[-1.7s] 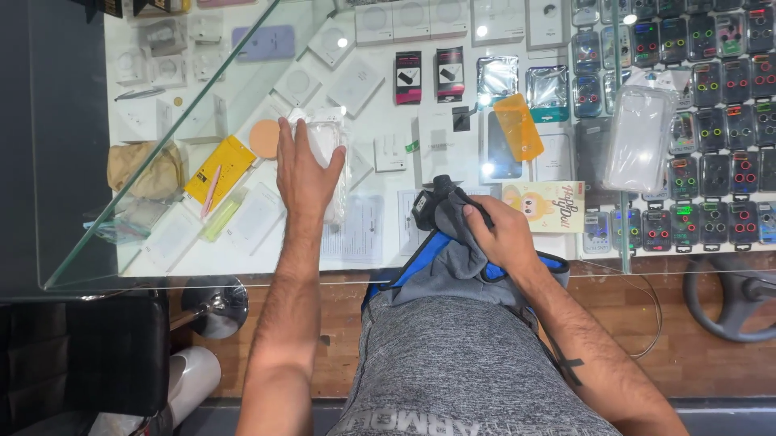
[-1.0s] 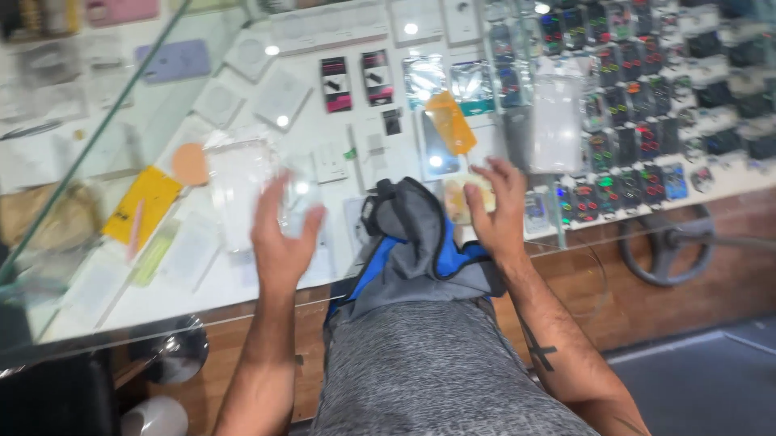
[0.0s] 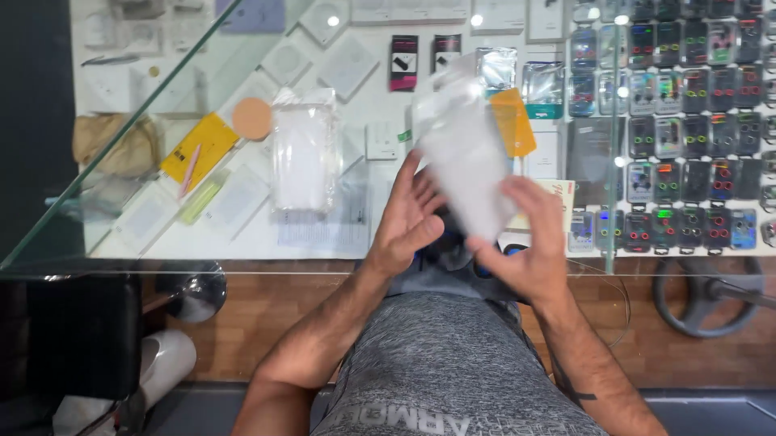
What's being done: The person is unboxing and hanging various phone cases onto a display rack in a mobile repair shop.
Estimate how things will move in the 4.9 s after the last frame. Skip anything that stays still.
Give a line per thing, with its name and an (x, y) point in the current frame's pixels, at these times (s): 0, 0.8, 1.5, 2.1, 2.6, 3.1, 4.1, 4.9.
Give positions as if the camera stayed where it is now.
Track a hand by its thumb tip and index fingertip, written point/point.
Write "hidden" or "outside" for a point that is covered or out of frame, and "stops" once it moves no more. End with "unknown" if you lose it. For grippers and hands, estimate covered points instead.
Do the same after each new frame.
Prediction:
gray and blue cloth: (455, 269) (462, 236) (492, 219) (459, 231) (450, 208) (440, 243) (472, 243) (455, 256)
single bagged clear phone case: (464, 157) (373, 192) (403, 196) (391, 155) (414, 181) (400, 162) (430, 199) (395, 168)
left hand: (437, 213)/(428, 150) (360, 192)/(391, 158) (366, 173)/(432, 168) (354, 169)/(421, 147) (381, 183)/(450, 178) (346, 200)/(421, 175) (420, 193)/(399, 149) (351, 172)/(422, 153)
right hand: (469, 241)/(507, 188) (483, 189)/(487, 193) (541, 192)/(545, 180) (403, 276)/(389, 245) (403, 239)/(403, 178) (380, 282)/(357, 238) (493, 184)/(469, 180) (384, 291)/(357, 264)

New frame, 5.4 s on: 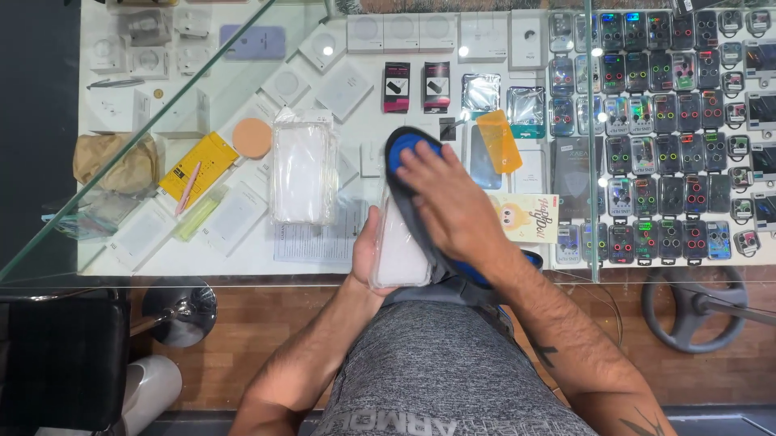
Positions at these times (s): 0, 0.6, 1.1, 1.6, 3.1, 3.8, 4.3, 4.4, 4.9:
gray and blue cloth: (434, 212) (481, 248) (486, 254) (486, 224) (601, 187) stops
single bagged clear phone case: (400, 230) (360, 211) (308, 151) (310, 166) hidden hidden hidden hidden hidden
stack of bagged clear phone cases: (303, 167) (303, 167) (303, 167) (303, 167) (317, 177) (333, 190) (375, 208) (381, 211) (401, 222)
left hand: (369, 194)/(410, 199) (334, 212)/(360, 179) (329, 165)/(292, 134) (308, 165)/(280, 141) (304, 177)/(286, 166) (333, 207)/(312, 188) (389, 214)/(358, 177) (391, 220)/(368, 181) (391, 253)/(332, 177)
right hand: (414, 199)/(396, 171) (560, 195)/(562, 177) (573, 199)/(572, 188) (452, 289)/(454, 245) (332, 177)/(352, 168) (341, 187)/(358, 163) (373, 237)/(400, 175) (380, 251)/(403, 175) (449, 240)/(417, 193)

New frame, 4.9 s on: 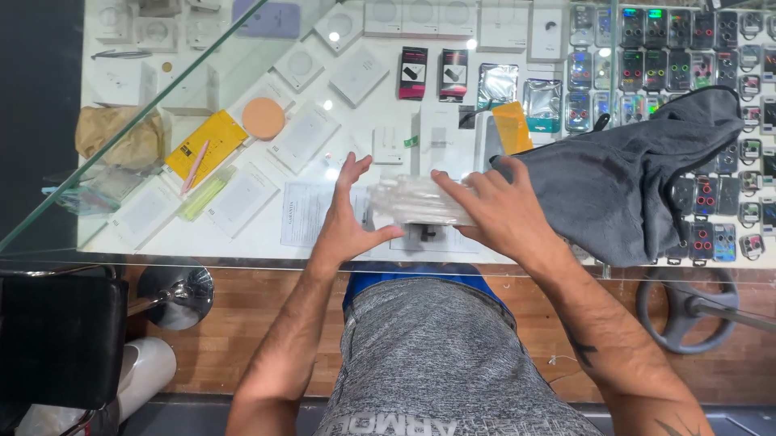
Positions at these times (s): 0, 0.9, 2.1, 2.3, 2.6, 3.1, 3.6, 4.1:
stack of bagged clear phone cases: (418, 203) (442, 206) (447, 199) (445, 199) (442, 198) (431, 194) (427, 197) (413, 201)
left hand: (407, 234)/(352, 154) (415, 233)/(407, 177) (454, 243)/(454, 171) (451, 243)/(455, 171) (450, 242)/(458, 171) (448, 243)/(457, 170) (446, 240)/(456, 169) (446, 240)/(451, 172)
right hand: (465, 224)/(437, 175) (458, 255)/(516, 166) (451, 225)/(520, 159) (446, 229)/(508, 160) (438, 228)/(504, 159) (435, 229)/(497, 155) (437, 229)/(482, 154) (447, 223)/(426, 160)

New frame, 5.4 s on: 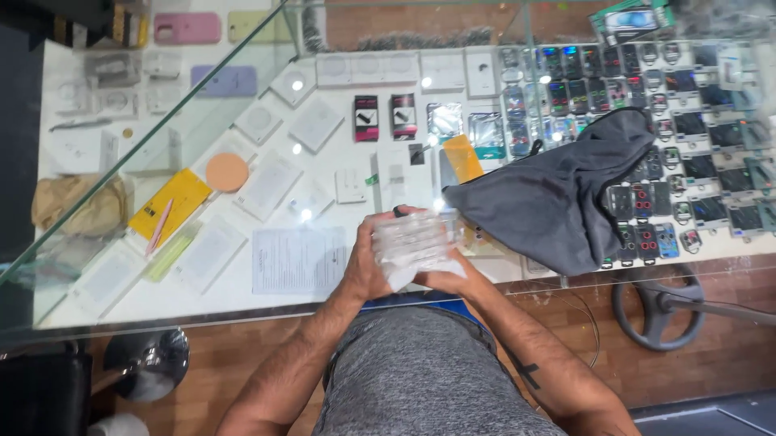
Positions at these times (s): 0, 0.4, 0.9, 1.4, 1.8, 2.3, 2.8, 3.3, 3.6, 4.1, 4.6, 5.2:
stack of bagged clear phone cases: (415, 248) (403, 246) (395, 240) (381, 228) (388, 208) (366, 246) (347, 273) (289, 350) (281, 368) (314, 356) (358, 346) (373, 335)
black metal display hook: (421, 153) (421, 153) (421, 153) (421, 153) (421, 153) (421, 153) (422, 148) (417, 169) (420, 226) (411, 282) (415, 291) (398, 289)
left hand: (424, 271)/(388, 213) (418, 279)/(380, 219) (412, 270)/(397, 226) (393, 256)/(375, 214) (413, 240)/(378, 212) (385, 255)/(351, 222) (360, 288)/(341, 244) (266, 366)/(323, 302) (258, 356)/(335, 325) (308, 338)/(369, 332) (320, 370)/(372, 341) (347, 375)/(383, 336)
right hand: (396, 276)/(398, 229) (389, 286)/(397, 210) (409, 267)/(406, 208) (405, 261)/(404, 208) (384, 258)/(408, 198) (387, 278)/(383, 217) (424, 160)/(418, 136) (407, 192)/(409, 187) (419, 226)/(411, 242) (433, 283)/(411, 277) (437, 288)/(420, 280) (427, 273)/(417, 270)

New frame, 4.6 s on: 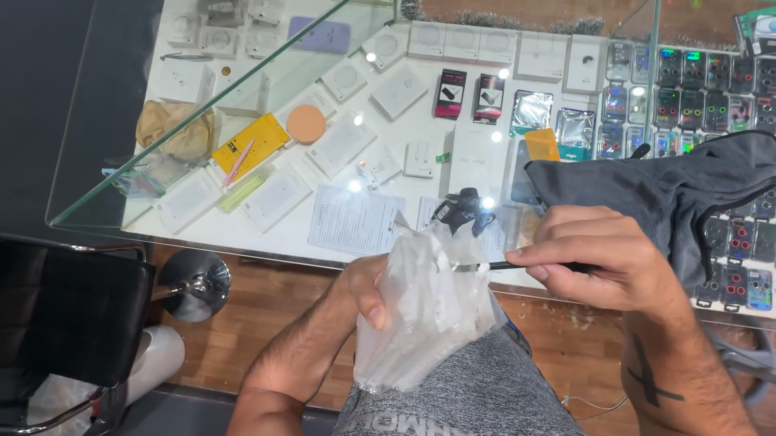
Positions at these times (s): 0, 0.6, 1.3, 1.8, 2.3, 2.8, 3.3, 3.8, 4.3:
stack of bagged clear phone cases: (422, 309) (445, 300) (464, 277) (456, 268) (559, 319) outside outside outside outside
black metal display hook: (503, 265) (480, 261) (477, 278) (442, 265) (548, 324) outside outside outside outside
left hand: (381, 322)/(437, 308) (411, 332)/(456, 303) (424, 300)/(455, 200) (447, 270)/(451, 262) (541, 320)/(547, 314) outside outside outside outside
right hand: (529, 267)/(512, 255) (515, 251)/(505, 246) (536, 270)/(542, 271) (490, 287)/(488, 289) (582, 373)/(603, 349) outside outside outside outside

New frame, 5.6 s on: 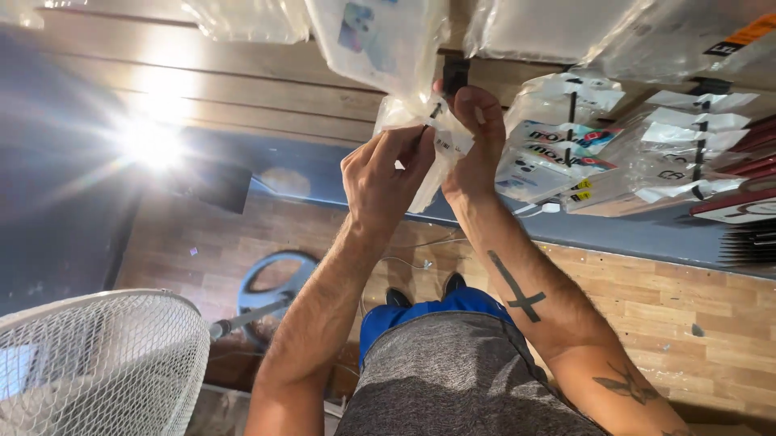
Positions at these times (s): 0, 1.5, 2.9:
stack of bagged clear phone cases: (422, 143) (448, 130) (440, 148)
left hand: (425, 128)/(421, 135) (447, 145)/(443, 143) (396, 191)/(388, 135)
right hand: (460, 93)/(459, 95) (451, 186)/(487, 139) (441, 200)/(482, 149)

